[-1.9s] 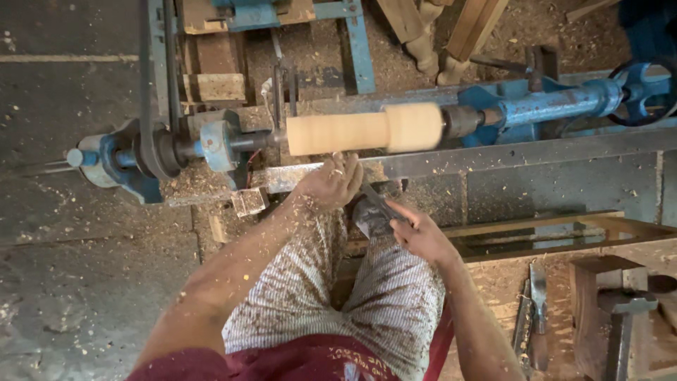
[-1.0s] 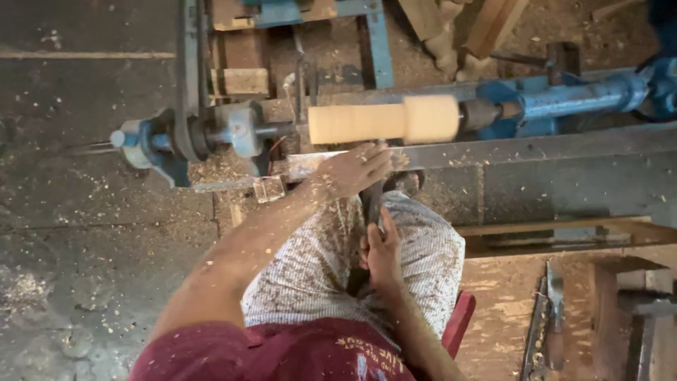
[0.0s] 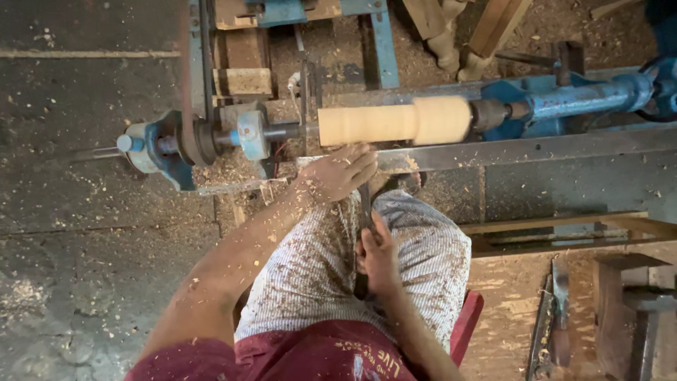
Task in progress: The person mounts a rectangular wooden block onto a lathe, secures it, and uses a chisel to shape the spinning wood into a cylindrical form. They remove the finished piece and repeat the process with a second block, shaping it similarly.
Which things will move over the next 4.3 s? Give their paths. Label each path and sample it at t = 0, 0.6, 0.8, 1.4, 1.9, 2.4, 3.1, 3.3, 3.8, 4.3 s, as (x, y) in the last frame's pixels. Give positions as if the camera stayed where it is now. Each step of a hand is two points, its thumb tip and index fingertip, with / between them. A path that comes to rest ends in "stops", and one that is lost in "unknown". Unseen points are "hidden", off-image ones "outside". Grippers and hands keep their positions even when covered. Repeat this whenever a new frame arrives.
long metal turning chisel: (365, 208) (355, 208) (361, 202) (352, 202) (361, 201) (367, 200) (358, 204) (366, 201) (370, 197) (420, 218)
left hand: (351, 184)/(374, 163) (345, 179)/(362, 162) (343, 177)/(354, 162) (338, 176)/(364, 157) (346, 173)/(351, 156) (345, 171)/(350, 153) (351, 169)/(351, 157) (351, 171)/(351, 155) (345, 170)/(347, 155) (277, 220)/(269, 195)
right hand: (366, 233)/(371, 211) (354, 230)/(363, 208) (369, 229)/(373, 207) (349, 227)/(357, 207) (365, 230)/(367, 204) (376, 224)/(378, 202) (364, 231)/(366, 206) (371, 225)/(373, 200) (381, 218)/(381, 194) (405, 241)/(418, 220)

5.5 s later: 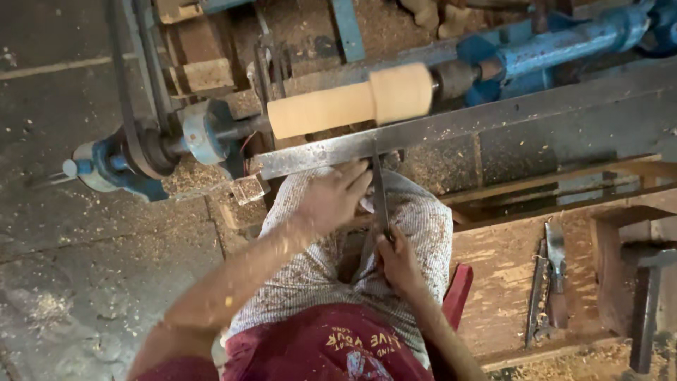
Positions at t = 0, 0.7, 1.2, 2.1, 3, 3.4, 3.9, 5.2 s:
long metal turning chisel: (380, 198) (381, 193) (379, 197) (363, 192) (376, 193) (366, 193) (374, 194) (377, 191)
left hand: (359, 188)/(365, 171) (352, 170)/(375, 149) (352, 166)/(373, 149) (351, 167)/(370, 150) (346, 164)/(370, 147) (348, 166)/(370, 150) (349, 165)/(369, 148) (349, 166)/(364, 146)
right hand: (379, 238)/(376, 239) (385, 224)/(384, 197) (385, 221)/(386, 196) (362, 221)/(372, 199) (377, 217)/(381, 189) (367, 223)/(374, 195) (379, 224)/(381, 197) (387, 216)/(384, 197)

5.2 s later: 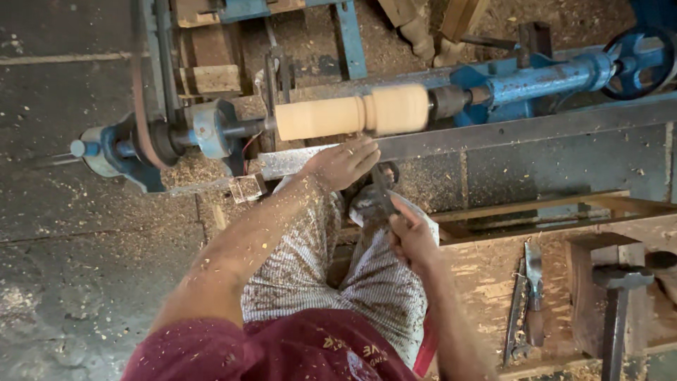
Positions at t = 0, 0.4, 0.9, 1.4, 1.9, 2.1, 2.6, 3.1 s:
long metal turning chisel: (384, 195) (370, 200) (385, 199) (377, 196) (381, 194) (377, 196) (372, 239) (381, 206)
left hand: (358, 169)/(375, 151) (357, 169)/(374, 151) (356, 169)/(374, 151) (357, 165)/(377, 150) (366, 162)/(380, 145) (365, 165)/(378, 149) (373, 237)/(368, 226) (358, 180)/(384, 168)
right hand: (392, 218)/(390, 201) (373, 223)/(375, 202) (393, 218)/(390, 197) (380, 219)/(380, 198) (380, 217)/(383, 194) (381, 220)/(382, 199) (400, 255)/(385, 238) (387, 228)/(379, 238)

